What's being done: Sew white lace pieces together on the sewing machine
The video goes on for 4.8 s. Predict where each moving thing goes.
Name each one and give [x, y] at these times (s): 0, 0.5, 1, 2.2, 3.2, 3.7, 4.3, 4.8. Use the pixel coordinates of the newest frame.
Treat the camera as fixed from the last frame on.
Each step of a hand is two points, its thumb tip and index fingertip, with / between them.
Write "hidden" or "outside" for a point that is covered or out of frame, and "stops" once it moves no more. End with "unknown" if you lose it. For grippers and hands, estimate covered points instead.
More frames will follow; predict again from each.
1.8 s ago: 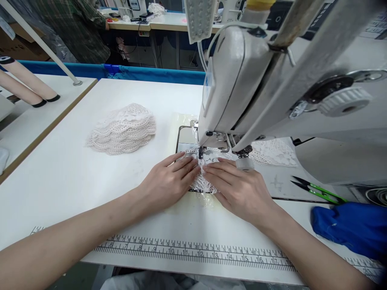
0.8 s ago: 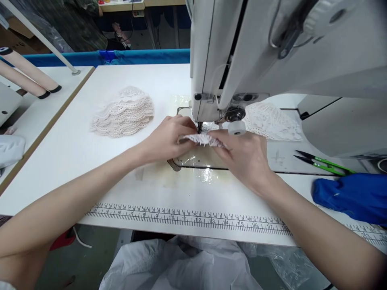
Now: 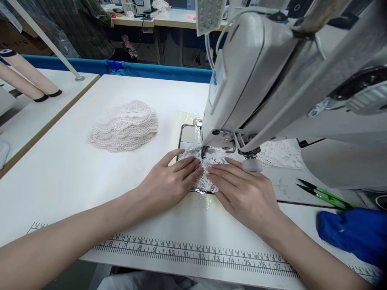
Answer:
white lace piece: [206, 170] [204, 167] [204, 159] [197, 147] [188, 149] [189, 191] [188, 182] [192, 179]
left hand: [196, 178]/[205, 170] [192, 173]/[205, 168] [197, 179]/[204, 171] [199, 171]/[204, 160] [198, 182]/[200, 173] [189, 177]/[186, 179] [199, 184]/[197, 182] [202, 178]/[193, 183]
right hand: [218, 179]/[209, 177] [216, 175]/[207, 172] [217, 176]/[208, 172] [221, 170]/[207, 163] [230, 168]/[215, 161] [200, 187]/[206, 183] [206, 184]/[203, 184] [201, 187]/[203, 173]

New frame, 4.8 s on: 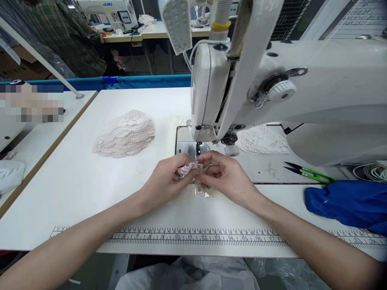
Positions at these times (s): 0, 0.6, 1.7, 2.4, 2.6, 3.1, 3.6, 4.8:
white lace piece: [189, 172] [189, 175] [190, 181] [185, 193] [189, 185] [186, 163] [186, 158] [188, 153]
left hand: [197, 169]/[190, 175] [187, 170]/[186, 174] [195, 179]/[192, 176] [193, 177]/[189, 173] [191, 174]/[193, 157] [198, 179]/[203, 168] [198, 171]/[203, 161] [198, 168]/[203, 156]
right hand: [197, 177]/[198, 165] [204, 170]/[200, 169] [210, 176]/[206, 179] [203, 173]/[201, 178] [204, 167]/[202, 171] [211, 164]/[202, 161] [214, 167]/[204, 160] [216, 165]/[205, 156]

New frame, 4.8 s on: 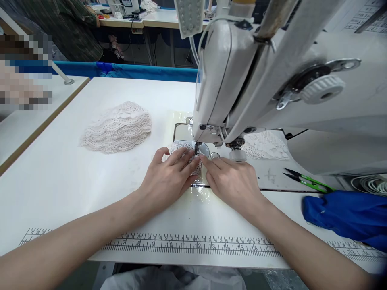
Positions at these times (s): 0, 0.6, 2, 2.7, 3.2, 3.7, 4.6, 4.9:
white lace piece: [185, 152] [181, 153] [184, 151] [182, 145] [181, 147] [181, 144] [179, 140] [183, 142]
left hand: [195, 170]/[201, 157] [178, 177]/[184, 175] [190, 172]/[198, 167] [190, 164]/[198, 159] [191, 175]/[199, 168] [192, 172]/[199, 164] [194, 168]/[198, 157] [187, 160]/[191, 152]
right hand: [215, 167]/[204, 157] [208, 170]/[198, 166] [208, 166]/[203, 169] [208, 163]/[200, 161] [204, 169]/[201, 166] [206, 166]/[201, 163] [205, 162]/[203, 156] [202, 169]/[202, 169]

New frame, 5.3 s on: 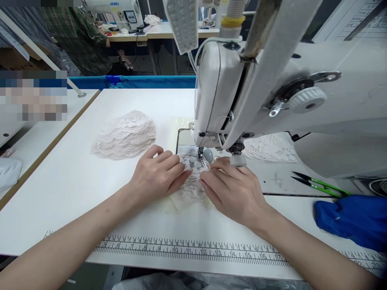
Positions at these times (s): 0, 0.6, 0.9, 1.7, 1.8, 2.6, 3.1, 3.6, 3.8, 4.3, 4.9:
white lace piece: [192, 179] [204, 168] [205, 166] [208, 161] [208, 161] [208, 156] [208, 156] [209, 155] [208, 154] [208, 157] [200, 181]
left hand: [187, 168]/[183, 168] [188, 172]/[201, 167] [194, 178]/[204, 172] [197, 182]/[203, 175] [196, 182]/[202, 176] [197, 176]/[202, 170] [196, 175]/[198, 168] [196, 170]/[197, 163] [196, 170]/[198, 162] [196, 168]/[198, 156] [191, 177]/[191, 183]
right hand: [205, 178]/[202, 181] [210, 170]/[210, 168] [210, 166]/[207, 155] [216, 172]/[204, 171] [217, 173]/[205, 173] [220, 170]/[205, 165] [218, 170]/[204, 167] [216, 168]/[205, 164] [216, 169]/[204, 165] [215, 168]/[205, 162] [205, 193]/[201, 176]

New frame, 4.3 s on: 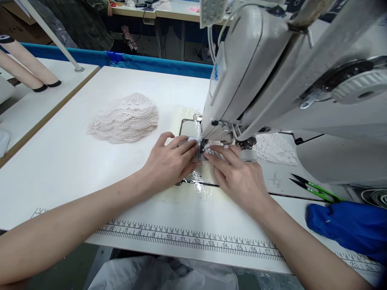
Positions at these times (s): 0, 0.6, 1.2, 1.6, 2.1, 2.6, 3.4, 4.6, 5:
white lace piece: [209, 151] [201, 173] [160, 186] [114, 88] [139, 110] [126, 113] stops
white lace piece: [273, 150] [273, 150] [273, 150] [273, 150] [273, 150] [273, 150] [264, 142] [202, 198] [202, 200]
left hand: [198, 160]/[201, 148] [194, 168]/[193, 174] [128, 184]/[152, 163] [32, 55]/[46, 66] [98, 113]/[103, 113] [89, 117]/[90, 123] [187, 187]/[193, 185] [184, 174]/[194, 164] [200, 172]/[193, 168]
right hand: [217, 162]/[207, 155] [208, 185]/[204, 168] [166, 217]/[156, 192] [110, 76]/[113, 78] [142, 110]/[138, 110] [175, 165]/[164, 164] [257, 144]/[258, 149] [204, 173]/[202, 162] [206, 172]/[205, 173]

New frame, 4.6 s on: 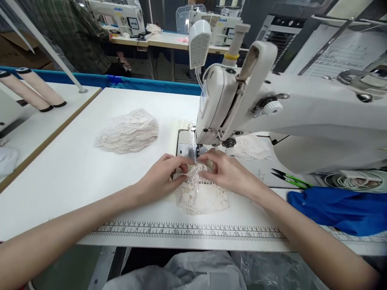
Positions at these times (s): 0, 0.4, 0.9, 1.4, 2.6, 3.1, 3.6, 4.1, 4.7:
white lace piece: [201, 192] [204, 191] [194, 182] [192, 185] [193, 185] [194, 185] [204, 220] [204, 182] [203, 172]
left hand: [185, 174]/[193, 166] [198, 172]/[193, 169] [188, 170]/[186, 175] [192, 172]/[189, 176] [193, 172]/[194, 170] [192, 174]/[193, 174] [207, 204]/[200, 209] [195, 174]/[200, 169] [201, 177]/[202, 163]
right hand: [202, 173]/[199, 164] [203, 171]/[203, 173] [207, 176]/[201, 177] [207, 179]/[199, 178] [207, 177]/[203, 177] [205, 177]/[202, 175] [208, 195]/[210, 201] [202, 161]/[200, 163] [209, 165]/[204, 157]

